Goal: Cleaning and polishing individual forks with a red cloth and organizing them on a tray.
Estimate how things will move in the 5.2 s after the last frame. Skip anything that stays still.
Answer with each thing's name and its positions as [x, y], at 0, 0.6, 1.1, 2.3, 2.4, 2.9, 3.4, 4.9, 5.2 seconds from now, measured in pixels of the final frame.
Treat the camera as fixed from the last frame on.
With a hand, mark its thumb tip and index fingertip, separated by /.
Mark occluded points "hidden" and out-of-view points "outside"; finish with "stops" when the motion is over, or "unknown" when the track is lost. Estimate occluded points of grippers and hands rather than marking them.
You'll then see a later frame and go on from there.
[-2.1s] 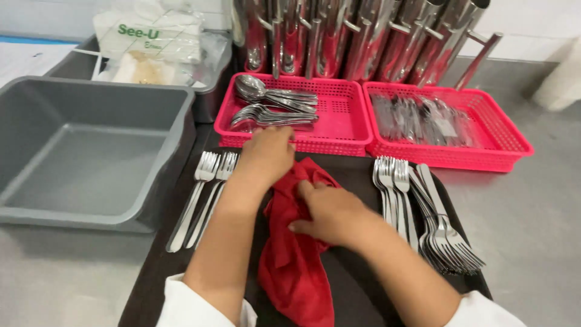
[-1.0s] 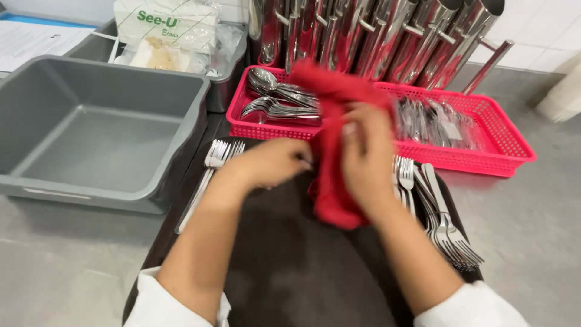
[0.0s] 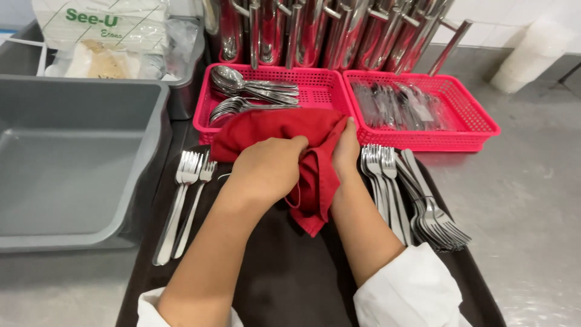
red cloth: [295, 154] [309, 159] [273, 182] [317, 178] [324, 173] [279, 185] [284, 183] stops
steel fork: [227, 176] [304, 160] [285, 124] [316, 146] [299, 140] [263, 120] [292, 125] [280, 111] [283, 115]
left hand: [288, 156]/[301, 153] [302, 161]/[306, 161] [282, 129]/[283, 130] [318, 152]/[303, 158] [301, 144]/[289, 156] [267, 132]/[268, 142] [292, 145]/[288, 147] [290, 142]/[287, 151] [284, 150]/[284, 157]
right hand: [345, 110]/[340, 128] [345, 103]/[326, 113] [289, 115]/[286, 109] [392, 108]/[362, 112] [393, 106]/[362, 101] [257, 134]/[261, 103] [292, 116]/[282, 134] [293, 104]/[286, 105] [277, 119]/[275, 116]

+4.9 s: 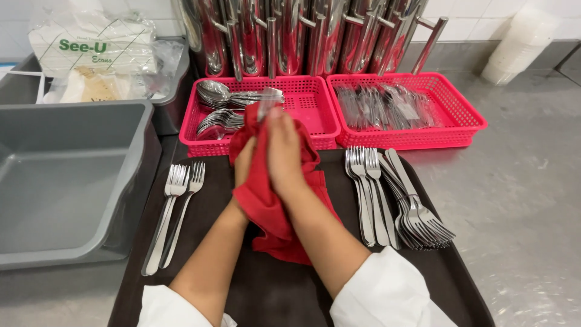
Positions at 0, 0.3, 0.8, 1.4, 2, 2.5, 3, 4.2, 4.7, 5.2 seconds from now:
red cloth: [272, 186] [271, 186] [277, 188] [276, 190] [278, 187] [282, 185] [281, 186] [278, 191] [287, 178] [282, 189]
steel fork: [263, 118] [268, 122] [288, 131] [278, 128] [266, 131] [288, 117] [296, 118] [271, 107] [300, 120] [276, 111]
left hand: [276, 147]/[276, 156] [273, 156]/[275, 163] [276, 160]/[278, 165] [273, 144]/[278, 151] [261, 142]/[273, 149] [271, 144]/[281, 148] [280, 148]/[288, 154] [247, 127]/[280, 140] [275, 146]/[284, 148] [242, 130]/[268, 133]
right hand: [270, 111]/[267, 112] [259, 126]/[258, 124] [296, 125]/[281, 131] [278, 128]/[272, 139] [260, 140]/[260, 137] [280, 127]/[279, 132] [290, 120]/[287, 129] [258, 152]/[258, 137] [295, 120]/[296, 125] [264, 127]/[263, 145]

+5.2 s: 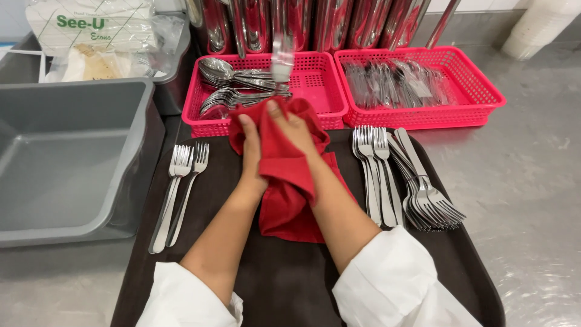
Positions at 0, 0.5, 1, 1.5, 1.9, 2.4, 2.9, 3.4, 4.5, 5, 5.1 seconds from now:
red cloth: [286, 171] [295, 173] [288, 178] [285, 175] [283, 173] [283, 172] [284, 173] [283, 168] [290, 163] [311, 161] [314, 161]
steel fork: [279, 89] [306, 88] [247, 102] [207, 91] [205, 101] [215, 102] [240, 96] [191, 107] [283, 131] [301, 139] [304, 141]
left hand: [243, 109]/[271, 113] [278, 107]/[288, 128] [255, 98]/[267, 102] [202, 86]/[223, 92] [192, 93]/[209, 91] [230, 102]/[220, 96] [258, 108]/[258, 103] [169, 87]/[171, 75] [283, 135]/[294, 119] [300, 140]/[315, 128] [303, 144]/[316, 133]
right hand: [267, 106]/[266, 126] [293, 97]/[283, 116] [256, 120]/[267, 140] [240, 127]/[251, 143] [268, 111]/[269, 134] [266, 109]/[265, 110] [261, 117]/[259, 125] [289, 105]/[284, 119] [310, 93]/[306, 105] [348, 92]/[332, 106] [359, 90]/[344, 105]

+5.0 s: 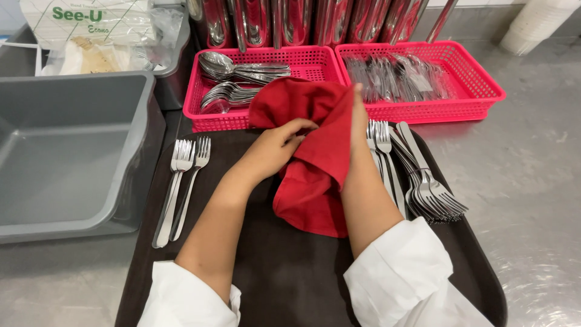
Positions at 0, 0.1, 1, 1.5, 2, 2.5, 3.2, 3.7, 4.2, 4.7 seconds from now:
red cloth: [313, 156] [316, 156] [300, 161] [287, 164] [292, 162] [300, 158] [294, 163] [301, 158] [317, 152] [296, 161]
steel fork: [304, 134] [307, 136] [285, 113] [275, 102] [291, 112] [302, 122] [296, 109] [301, 131] [300, 111] [298, 93]
left hand: [303, 135]/[318, 123] [305, 139]/[318, 128] [303, 134]/[303, 146] [270, 117]/[272, 122] [286, 122]/[286, 136] [300, 125]/[291, 143] [283, 121]/[280, 136] [302, 128]/[294, 138] [314, 131]/[307, 145] [284, 125]/[292, 136]
right hand: [350, 87]/[334, 101] [361, 85]/[346, 100] [356, 96]/[326, 98] [269, 102]/[270, 97] [306, 93]/[306, 96] [335, 91]/[335, 99] [297, 97]/[300, 108] [332, 89]/[330, 96] [354, 89]/[343, 98] [290, 94]/[295, 91]

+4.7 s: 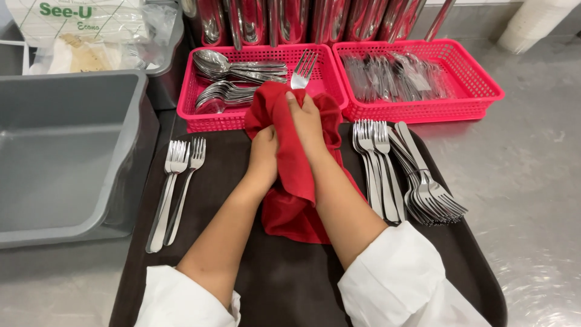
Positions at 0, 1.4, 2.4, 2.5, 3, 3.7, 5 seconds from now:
red cloth: [293, 162] [297, 171] [288, 175] [288, 175] [292, 174] [288, 176] [284, 173]
steel fork: [295, 93] [246, 107] [195, 96] [197, 90] [260, 107] [188, 101] [263, 131]
left hand: [280, 126]/[289, 136] [235, 91]/[259, 95] [162, 75]/[193, 72] [182, 78]/[211, 79] [264, 102]/[277, 108] [161, 82]/[188, 73] [277, 117]/[290, 124]
right hand: [287, 94]/[291, 90] [244, 111]/[237, 113] [243, 130]/[236, 129] [242, 133]/[236, 133] [260, 109]/[254, 108] [222, 125]/[219, 139] [270, 101]/[271, 97]

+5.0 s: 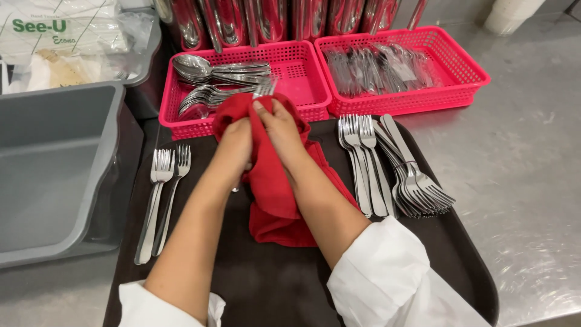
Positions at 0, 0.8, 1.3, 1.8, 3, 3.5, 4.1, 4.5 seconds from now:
red cloth: [275, 173] [283, 168] [279, 164] [288, 161] [285, 163] [292, 160] stops
steel fork: [250, 132] [282, 120] [273, 112] [281, 107] [272, 115] hidden hidden hidden
left hand: [261, 117]/[276, 123] [277, 127]/[287, 133] [268, 123]/[276, 130] [277, 117]/[277, 128] [268, 120]/[273, 126] [281, 126]/[287, 134] [283, 130]/[289, 131] [284, 126]/[292, 129]
right hand: [255, 101]/[257, 96] [309, 91]/[298, 100] [289, 91]/[287, 91] [302, 76]/[289, 84] [286, 75]/[280, 80] [308, 75]/[306, 77] [301, 71]/[297, 77] [303, 75]/[294, 82]

